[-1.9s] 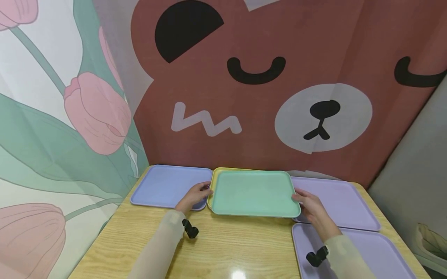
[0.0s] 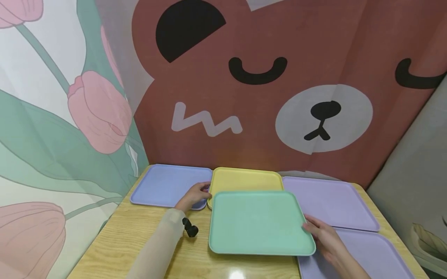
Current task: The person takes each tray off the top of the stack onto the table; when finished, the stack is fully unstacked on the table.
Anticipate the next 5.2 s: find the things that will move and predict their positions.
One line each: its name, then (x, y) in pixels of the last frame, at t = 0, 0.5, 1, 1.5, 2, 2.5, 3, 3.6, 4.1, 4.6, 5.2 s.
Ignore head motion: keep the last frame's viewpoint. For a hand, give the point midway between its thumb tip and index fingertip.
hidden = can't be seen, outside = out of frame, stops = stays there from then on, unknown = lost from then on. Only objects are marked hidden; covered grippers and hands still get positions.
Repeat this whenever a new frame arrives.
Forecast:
mint green tray: (258, 222) (260, 231) (260, 239) (254, 247) (249, 250) (246, 250) stops
right hand: (305, 220) (307, 228) (308, 236) (302, 245) (296, 250) (295, 252) (296, 253) (296, 249) (293, 230) (288, 210) (288, 195)

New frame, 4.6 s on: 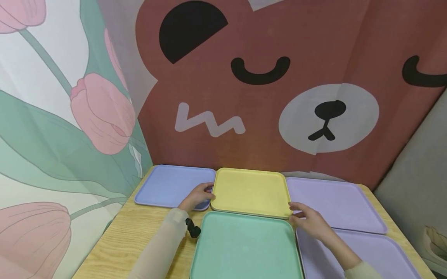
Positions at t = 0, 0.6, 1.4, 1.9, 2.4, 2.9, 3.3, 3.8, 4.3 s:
yellow tray: (251, 191) (251, 191) (251, 191) (251, 191) (251, 191) (251, 190) (251, 189) (249, 188) (238, 189)
left hand: (217, 191) (217, 191) (217, 191) (217, 191) (216, 191) (215, 189) (216, 186) (215, 183) (203, 184)
right hand: (291, 212) (292, 196) stops

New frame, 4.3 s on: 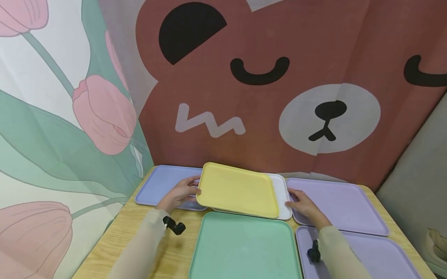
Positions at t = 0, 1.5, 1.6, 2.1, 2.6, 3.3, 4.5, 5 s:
yellow tray: (237, 189) (199, 204) (196, 205) (187, 211) (175, 218) (161, 230) (148, 238) (150, 239)
left hand: (203, 184) (159, 198) (157, 200) (147, 206) (132, 214) (115, 225) (101, 234) unknown

